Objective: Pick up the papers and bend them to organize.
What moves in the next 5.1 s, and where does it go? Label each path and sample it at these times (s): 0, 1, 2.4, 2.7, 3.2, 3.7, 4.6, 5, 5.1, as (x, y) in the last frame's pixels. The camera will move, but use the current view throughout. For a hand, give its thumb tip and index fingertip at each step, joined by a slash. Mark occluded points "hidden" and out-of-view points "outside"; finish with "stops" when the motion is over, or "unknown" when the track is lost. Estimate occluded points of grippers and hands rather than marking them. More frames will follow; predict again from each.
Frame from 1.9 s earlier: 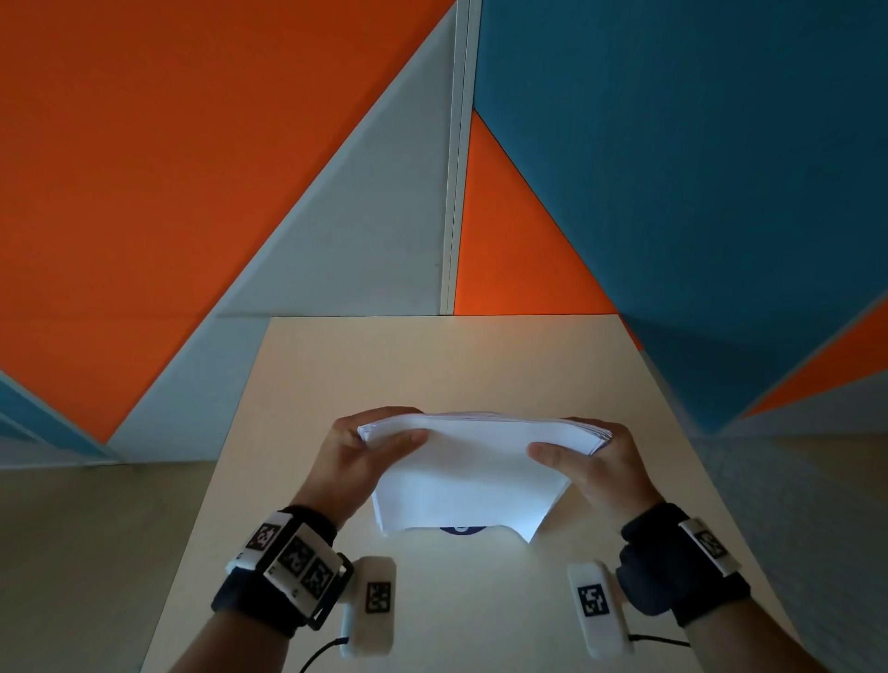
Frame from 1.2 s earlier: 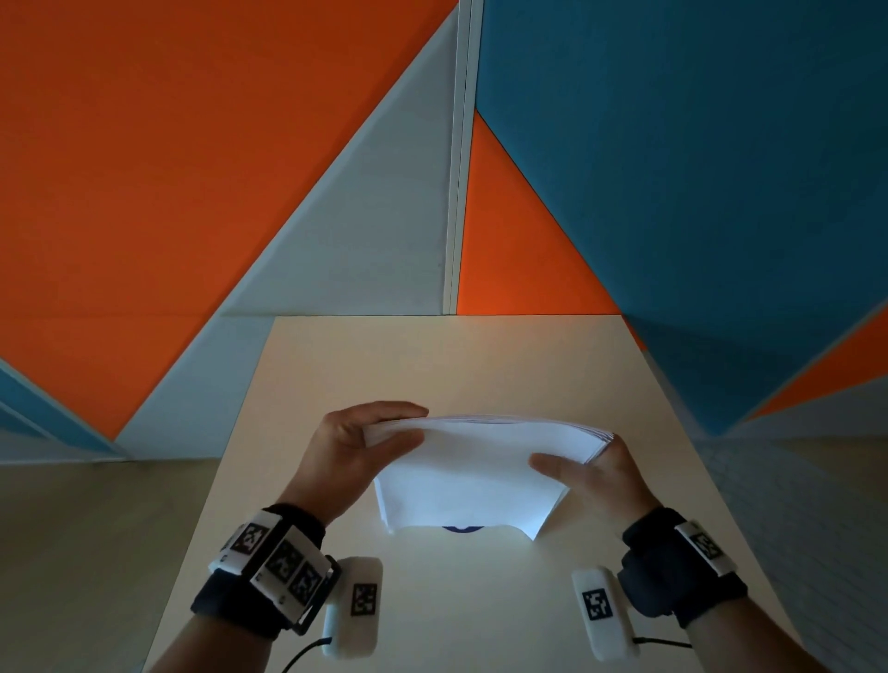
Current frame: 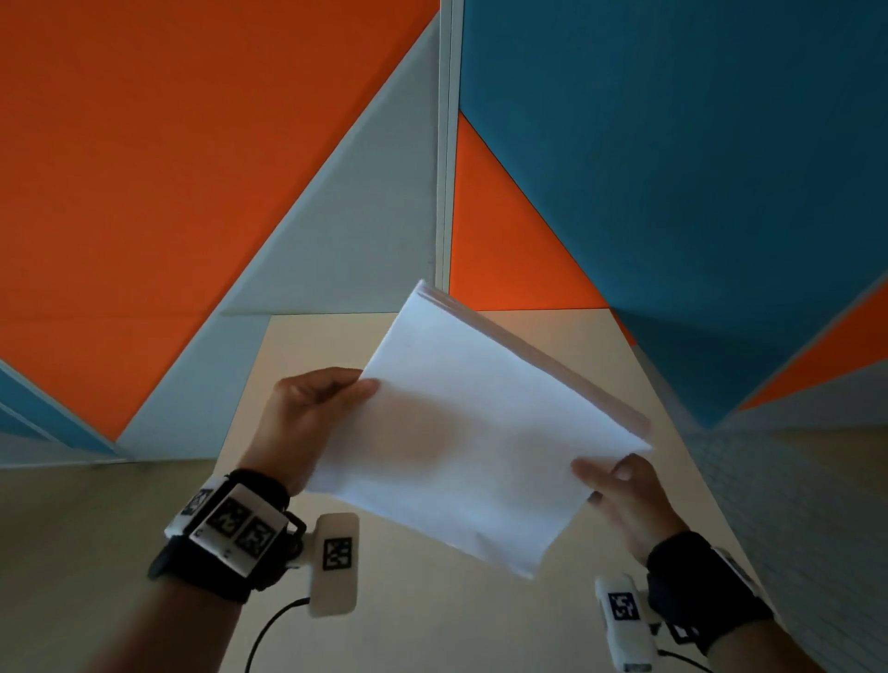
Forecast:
stack of white paper sheets: (476, 427) (460, 445) (455, 460) (456, 461) (455, 455) stops
left hand: (370, 383)/(379, 386) (399, 458)/(400, 446) (369, 427)/(376, 416) (368, 420)/(374, 416) (379, 419)/(377, 409) (382, 420)/(378, 409) (381, 415)/(384, 418) stops
right hand: (563, 468)/(577, 479) (510, 466)/(518, 455) (516, 466)/(524, 463) (520, 468)/(526, 469) (540, 441)/(538, 438) (554, 415)/(546, 421) (563, 407)/(549, 420) (556, 418)/(547, 418) (538, 445)/(545, 419)

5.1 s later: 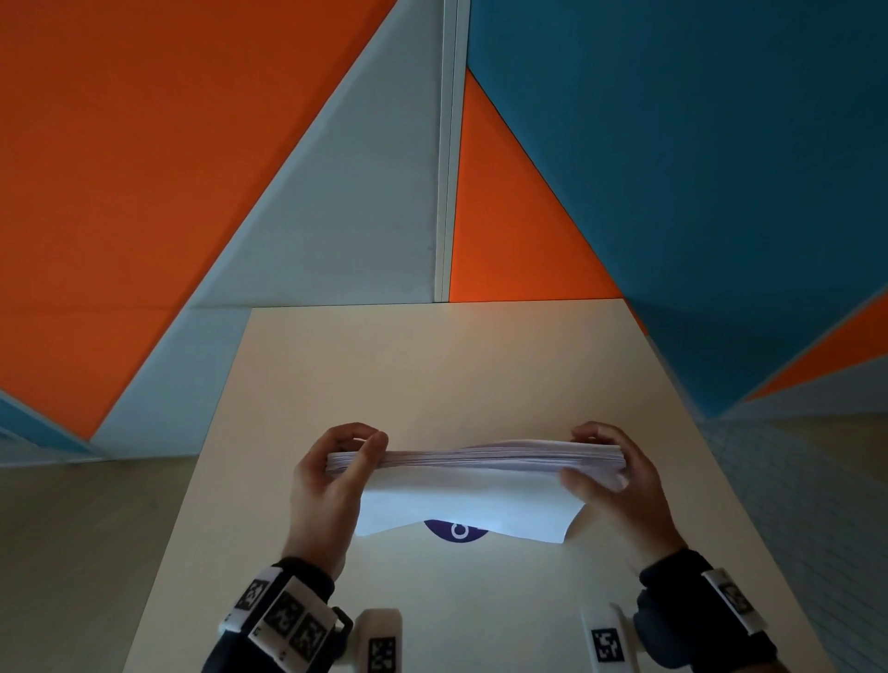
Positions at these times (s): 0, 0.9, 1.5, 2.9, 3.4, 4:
stack of white paper sheets: (468, 487) (472, 472) (471, 463) (466, 477) (490, 460) (483, 422)
left hand: (383, 439)/(381, 442) (392, 520)/(381, 446) (397, 455)/(402, 438) (385, 503)/(385, 479) (371, 518)/(364, 481) (413, 466)/(437, 454)
right hand: (570, 479)/(574, 442) (546, 489)/(560, 492) (549, 466)/(551, 470) (530, 515)/(531, 493) (556, 516)/(549, 510) (508, 528)/(500, 494)

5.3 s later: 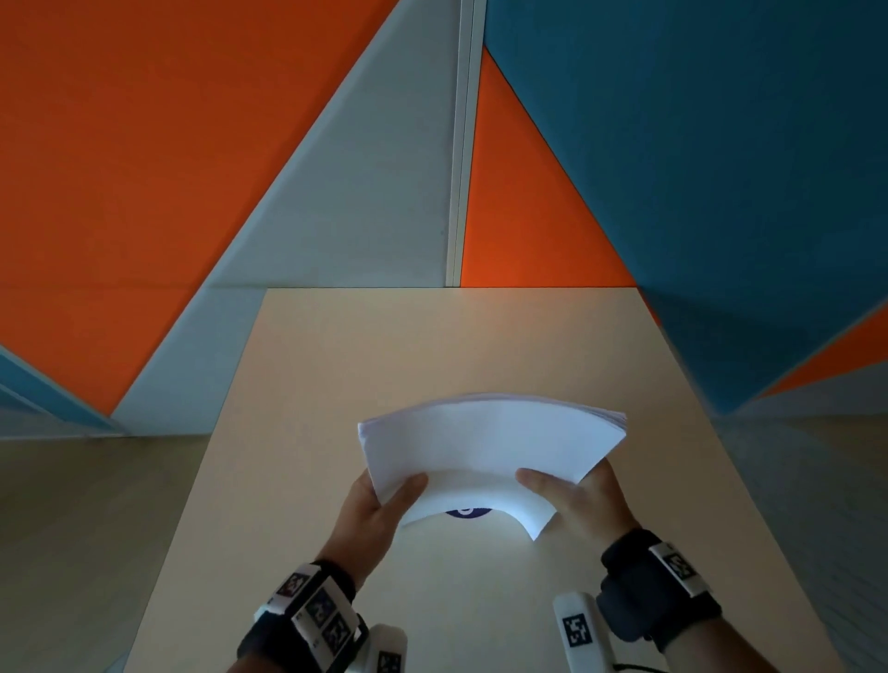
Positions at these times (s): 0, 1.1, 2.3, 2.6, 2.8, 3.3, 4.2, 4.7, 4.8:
stack of white paper sheets: (480, 455) (490, 452) (515, 402) (501, 436) (504, 441) (487, 442) (474, 441) (506, 443) (500, 459)
left hand: (422, 476)/(428, 468) (432, 490)/(429, 471) (433, 449)/(461, 437) (396, 439)/(411, 439) (399, 444)/(418, 449) (406, 456)/(420, 461) (391, 456)/(399, 460) (403, 457)/(406, 419) (446, 486)/(452, 436)
right hand: (523, 477)/(529, 459) (523, 493)/(526, 476) (539, 490)/(523, 461) (643, 435)/(626, 396) (587, 443)/(585, 415) (540, 467)/(546, 447) (532, 470)/(533, 455) (580, 438)/(573, 415) (569, 434)/(558, 404)

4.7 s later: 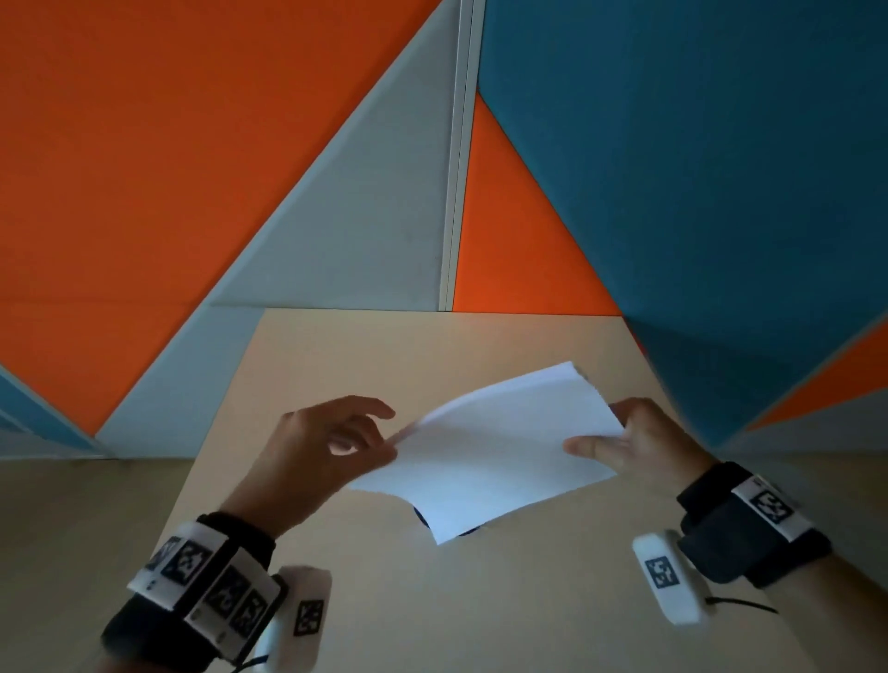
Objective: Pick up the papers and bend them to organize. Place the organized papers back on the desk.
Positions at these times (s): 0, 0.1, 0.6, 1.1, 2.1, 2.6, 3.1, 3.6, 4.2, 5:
stack of white paper sheets: (493, 451) (486, 462) (471, 449) (465, 429) (459, 495) stops
left hand: (392, 458)/(396, 421) (433, 485)/(439, 436) (404, 425)/(423, 432) (399, 425)/(418, 424) (394, 531)/(384, 544) (385, 541)/(384, 547) (394, 538)/(370, 524) (370, 569)/(370, 583) (364, 565)/(360, 581) (380, 454)/(387, 445)
right hand: (565, 447)/(557, 424) (553, 440)/(544, 413) (591, 405)/(606, 399) (516, 446)/(516, 435) (518, 524)/(540, 534) (521, 534)/(526, 531) (513, 527)/(539, 513) (555, 562)/(554, 578) (559, 549)/(551, 569) (531, 451)/(527, 458)

